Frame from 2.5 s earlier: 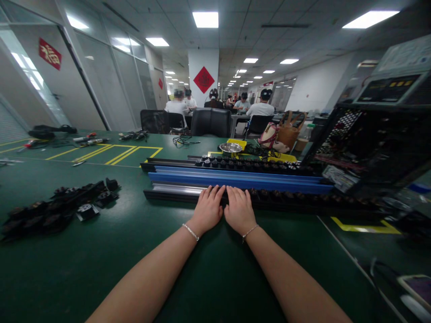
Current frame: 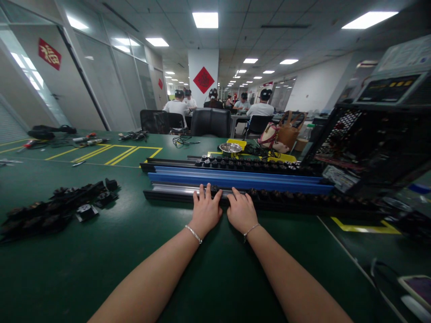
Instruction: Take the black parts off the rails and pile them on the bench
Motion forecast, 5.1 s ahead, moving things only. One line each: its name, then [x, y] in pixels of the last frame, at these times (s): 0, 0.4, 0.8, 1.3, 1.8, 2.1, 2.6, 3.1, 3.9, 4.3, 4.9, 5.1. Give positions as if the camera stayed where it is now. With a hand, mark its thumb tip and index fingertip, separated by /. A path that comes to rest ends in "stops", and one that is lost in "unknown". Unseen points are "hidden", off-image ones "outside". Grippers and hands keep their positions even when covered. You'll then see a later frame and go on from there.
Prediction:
black plastic socket module: [215, 191] [214, 191] [211, 190] [209, 190] [208, 189] [207, 189] [206, 188] [202, 188] [197, 187] [195, 187] stops
left hand: [219, 207]/[221, 191] [227, 206]/[221, 190] [223, 200]/[218, 190] [221, 200]/[217, 189] [219, 197]/[216, 190] [217, 196]/[215, 190] [215, 196]/[215, 190] [211, 194]/[211, 190] [205, 192]/[205, 189] [203, 191]/[203, 189] unknown

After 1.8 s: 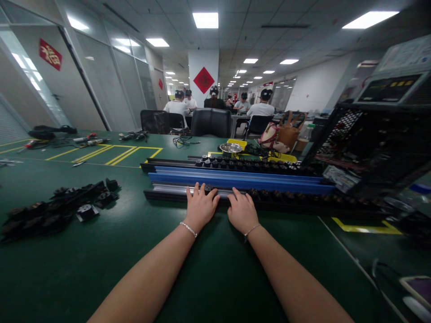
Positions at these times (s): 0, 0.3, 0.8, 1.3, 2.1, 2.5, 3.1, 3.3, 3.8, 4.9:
black plastic socket module: [208, 189] [207, 189] [206, 188] [203, 188] [198, 187] [196, 187] [194, 187] [194, 187] [191, 187] [184, 186]
left hand: [219, 197]/[216, 190] [217, 196]/[215, 190] [216, 196]/[215, 190] [211, 194]/[211, 190] [205, 192]/[205, 189] [203, 191]/[203, 189] unknown

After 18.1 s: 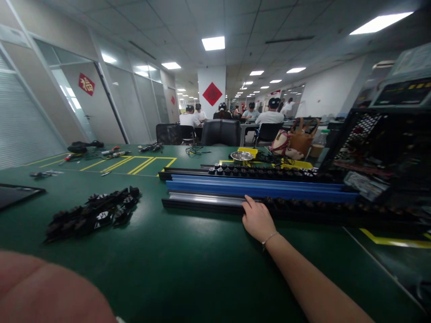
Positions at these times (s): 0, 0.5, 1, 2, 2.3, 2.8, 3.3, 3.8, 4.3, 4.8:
right hand: [246, 214]/[242, 206] [246, 214]/[242, 207] [245, 212]/[241, 205] [257, 202]/[256, 194] [257, 202]/[257, 193] [254, 203]/[252, 195] [254, 204]/[251, 195] [253, 204]/[250, 197] stops

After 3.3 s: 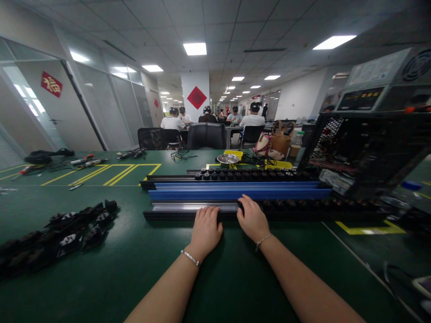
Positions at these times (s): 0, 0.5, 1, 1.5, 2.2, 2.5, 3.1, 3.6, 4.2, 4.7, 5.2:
black plastic socket module: [241, 206] [240, 207] [239, 207] [238, 207] [238, 207] [236, 207] [235, 207] [230, 207] [225, 207] [223, 207] [219, 206]
left hand: [219, 222]/[221, 208] [223, 225]/[224, 208] [230, 224]/[227, 206] [227, 225]/[227, 209] [227, 225]/[227, 209] [226, 225]/[228, 209] [227, 226]/[230, 211] [227, 226]/[231, 211] [228, 224]/[231, 209] [228, 224]/[228, 208] [225, 225]/[224, 207]
right hand: [241, 208]/[238, 200] [240, 209]/[238, 201] [239, 210]/[235, 202] [238, 210]/[235, 202] [238, 210]/[235, 203] [238, 210]/[233, 202] [235, 212]/[236, 200] [233, 215]/[232, 203] [232, 218]/[228, 205] [233, 219]/[226, 206] [233, 220]/[223, 207]

